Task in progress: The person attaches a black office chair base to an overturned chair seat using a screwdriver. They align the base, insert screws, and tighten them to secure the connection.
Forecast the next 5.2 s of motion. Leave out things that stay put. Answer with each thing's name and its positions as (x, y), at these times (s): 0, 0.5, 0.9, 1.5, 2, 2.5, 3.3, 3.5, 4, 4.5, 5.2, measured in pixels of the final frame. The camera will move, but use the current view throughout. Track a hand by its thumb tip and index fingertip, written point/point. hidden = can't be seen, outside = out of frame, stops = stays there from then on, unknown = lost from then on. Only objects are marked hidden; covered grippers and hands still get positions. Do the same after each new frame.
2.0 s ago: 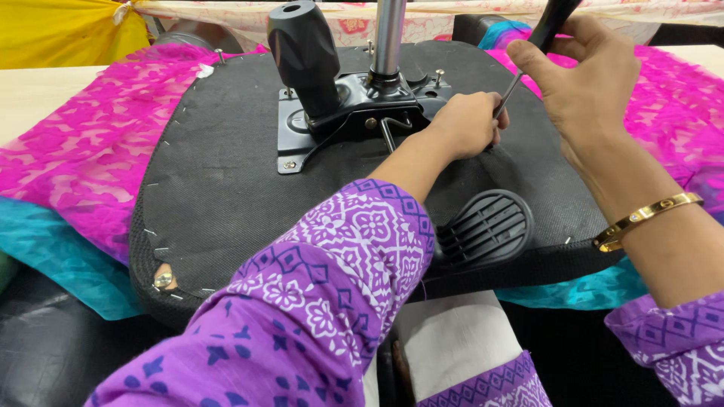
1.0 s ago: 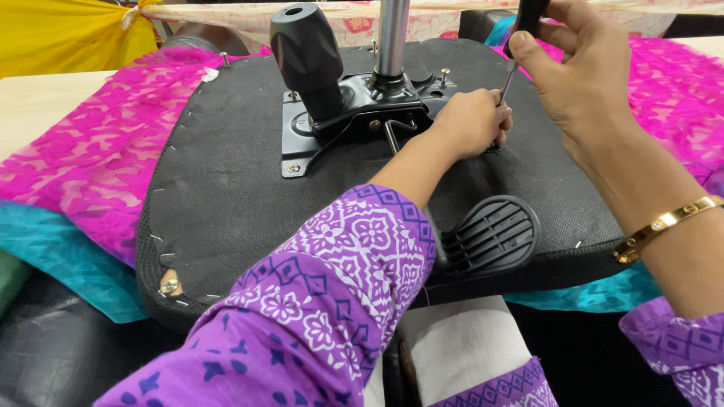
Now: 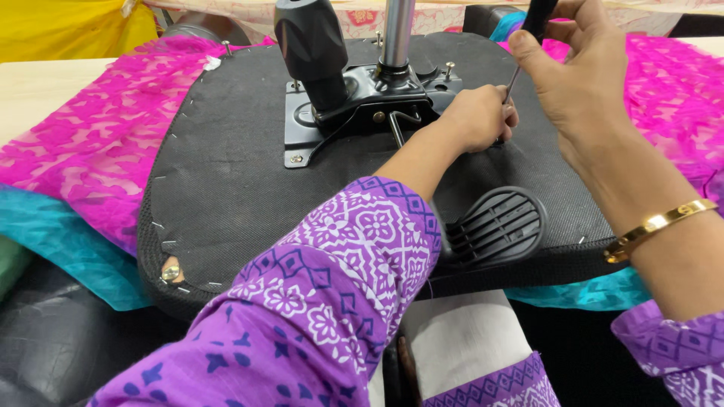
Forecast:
left hand: (511, 106)/(508, 120) (506, 107)/(505, 120) (512, 105)/(508, 119) (510, 108)/(508, 118) (507, 109)/(507, 118) (504, 111)/(508, 117) (503, 113)/(509, 116) (502, 111)/(505, 116) (501, 111)/(504, 118) (500, 116)/(504, 118) (526, 94)/(514, 62)
right hand: (513, 40)/(538, 13) (510, 46)/(518, 5) (523, 22)/outside (505, 40)/(538, 5) (513, 36)/(514, 10) (508, 38)/(527, 7) (512, 38)/(545, 10) (515, 41)/(531, 12) (509, 34)/outside (501, 39)/(525, 4) (519, 37)/(516, 20)

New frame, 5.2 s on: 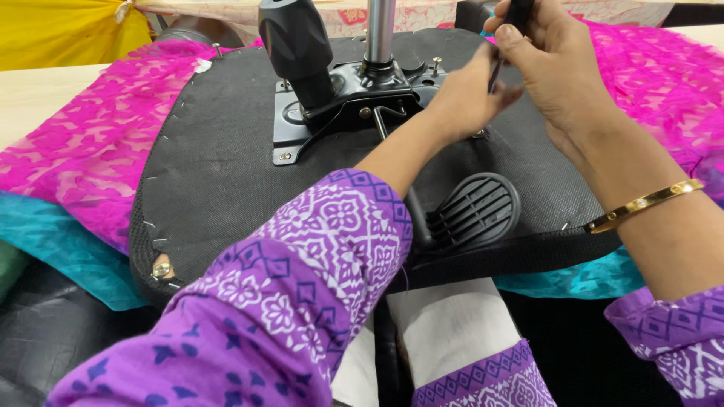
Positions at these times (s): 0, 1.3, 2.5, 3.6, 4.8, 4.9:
black-handled screwdriver: (509, 32) (499, 35) (517, 18) outside outside outside
left hand: (514, 89)/(502, 57) (512, 35)/(494, 32) (529, 42)/(520, 11) (533, 33)/(509, 36) (519, 53)/(524, 47) (520, 63)/(522, 51)
right hand: (505, 32)/(501, 15) (493, 12)/(503, 23) (511, 16)/outside (521, 18)/outside (528, 20)/(542, 22) (542, 26)/(554, 32)

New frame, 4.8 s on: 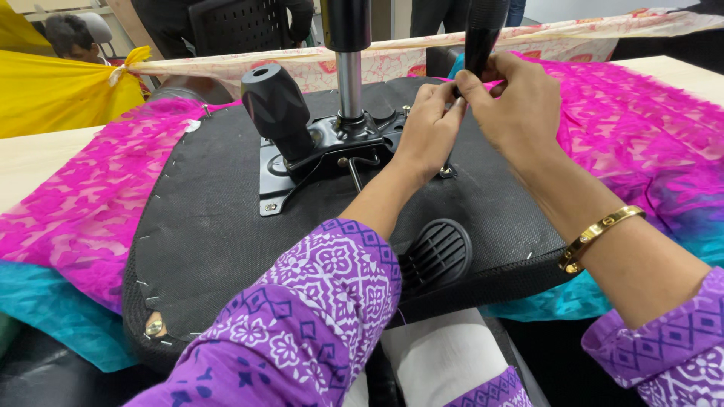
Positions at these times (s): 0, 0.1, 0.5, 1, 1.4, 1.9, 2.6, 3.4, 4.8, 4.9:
black-handled screwdriver: (469, 70) (482, 73) (541, 109) (457, 235) (462, 288) (462, 288) (462, 288) (462, 288) (617, 353) (604, 352)
black office chair seat with base mechanism: (345, 201) (345, 201) (345, 201) (352, 199) (358, 211) (347, 210) (349, 211) (367, 206) (405, 194) (406, 191)
left hand: (461, 99)/(466, 93) (463, 108)/(465, 97) (345, 143)/(354, 135) (210, 177)/(196, 161) (135, 245)/(146, 256) (156, 293)/(166, 295) (154, 277)/(154, 292) (194, 294)/(203, 289) (211, 209)/(206, 220) (218, 207)/(229, 212)
right hand: (462, 75)/(476, 75) (475, 78)/(487, 81) (545, 69)/(534, 83) (433, 201)/(442, 176) (496, 220)/(479, 186) (600, 204)/(595, 186) (442, 258)/(448, 244) (566, 174)/(591, 167) (599, 212)/(600, 194) (596, 218)/(596, 202)

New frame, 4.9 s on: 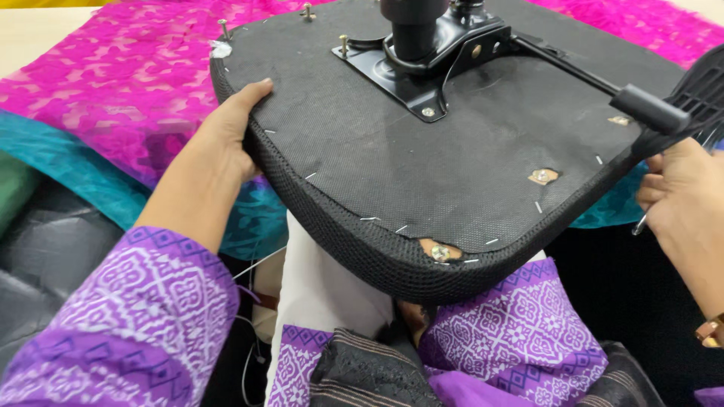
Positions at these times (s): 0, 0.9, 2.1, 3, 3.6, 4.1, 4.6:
black-handled screwdriver: (649, 213) (611, 195) hidden outside (344, 19) (349, 25) (353, 31)
black office chair seat with base mechanism: (455, 97) (452, 103) (470, 115) stops
left hand: (270, 78)/(277, 93) (268, 110)/(277, 113) (339, 105)/(318, 85) (366, 75)/(360, 66) (372, 65)/(361, 63) (370, 68)/(369, 50) (373, 63)/(367, 53)
right hand: (654, 157)/(657, 142) (638, 103)/(621, 109) unknown

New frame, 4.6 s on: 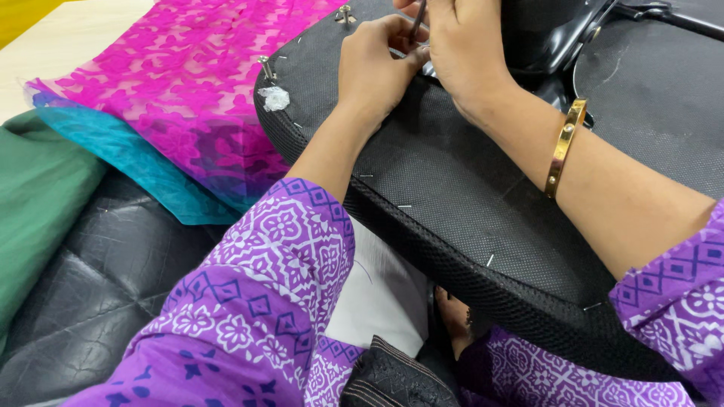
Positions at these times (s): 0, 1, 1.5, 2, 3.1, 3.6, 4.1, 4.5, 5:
black-handled screwdriver: (420, 16) (424, 26) hidden hidden hidden (418, 50) (418, 51) (418, 52) (424, 41)
left hand: (428, 50)/(421, 37) (425, 49)/(420, 41) (416, 45)/(416, 31) (424, 42)/(416, 33) (420, 33)/(420, 25) (406, 41)/(403, 30) (411, 39)/(403, 34) (420, 40)/(411, 39) (415, 51)/(417, 17)
right hand: outside/(408, 0) outside/(417, 12) outside/(401, 12) outside/(400, 11) outside/(404, 15) (402, 24)/(404, 19) (414, 11)/(403, 31) (424, 8)/(413, 26) (428, 5)/(422, 29)

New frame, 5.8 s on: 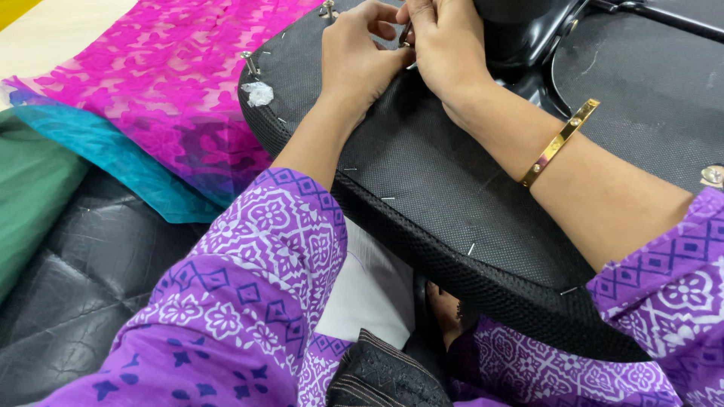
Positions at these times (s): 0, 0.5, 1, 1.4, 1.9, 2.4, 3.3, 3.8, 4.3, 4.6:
black-handled screwdriver: (406, 28) outside outside outside outside outside outside outside outside outside
left hand: (415, 50)/(402, 16) (411, 44)/(400, 22) (396, 37)/(386, 11) outside outside outside outside outside outside outside
right hand: outside/(407, 20) outside/(400, 3) (382, 2)/(387, 14) (394, 9)/(390, 9) outside outside (399, 3)/outside outside (399, 2)/(400, 1) outside

